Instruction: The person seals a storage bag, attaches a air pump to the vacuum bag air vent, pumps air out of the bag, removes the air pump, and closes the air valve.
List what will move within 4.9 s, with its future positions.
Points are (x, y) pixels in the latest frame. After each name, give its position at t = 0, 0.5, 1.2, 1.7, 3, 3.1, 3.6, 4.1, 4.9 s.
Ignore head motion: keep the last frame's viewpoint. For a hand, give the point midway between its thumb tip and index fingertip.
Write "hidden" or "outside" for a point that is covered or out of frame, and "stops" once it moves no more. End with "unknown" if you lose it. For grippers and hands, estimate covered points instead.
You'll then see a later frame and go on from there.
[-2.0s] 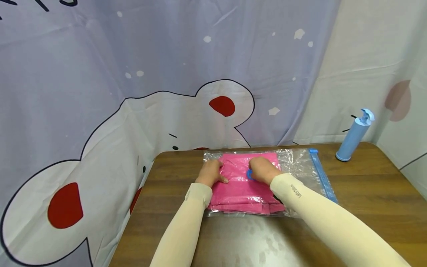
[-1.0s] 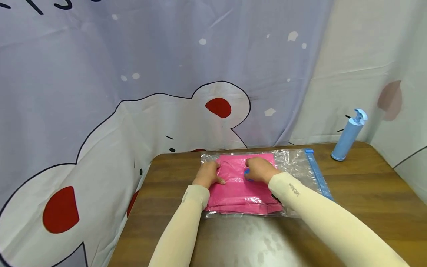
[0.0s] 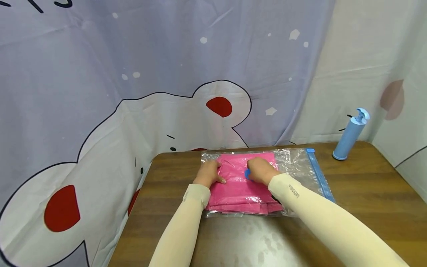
round blue valve cap: (248, 173) (291, 154) (335, 175) stops
light blue hand air pump: (350, 136) (350, 136) (350, 136) (350, 136) (293, 131) (281, 136) (256, 153) (253, 153) (252, 154)
left hand: (221, 172) (222, 172) (221, 172) (221, 173) (222, 173) (222, 173) (222, 172) (222, 173) (248, 156)
right hand: (247, 172) (283, 155) (333, 176) (353, 142) (286, 130) (274, 135) (251, 150) (248, 151) (247, 153)

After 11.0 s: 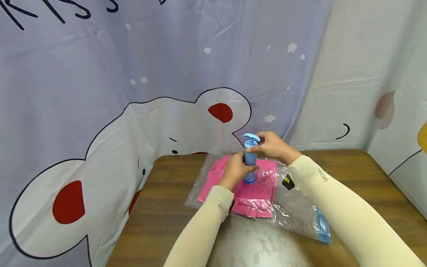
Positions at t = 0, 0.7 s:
left hand: (251, 160) (230, 180)

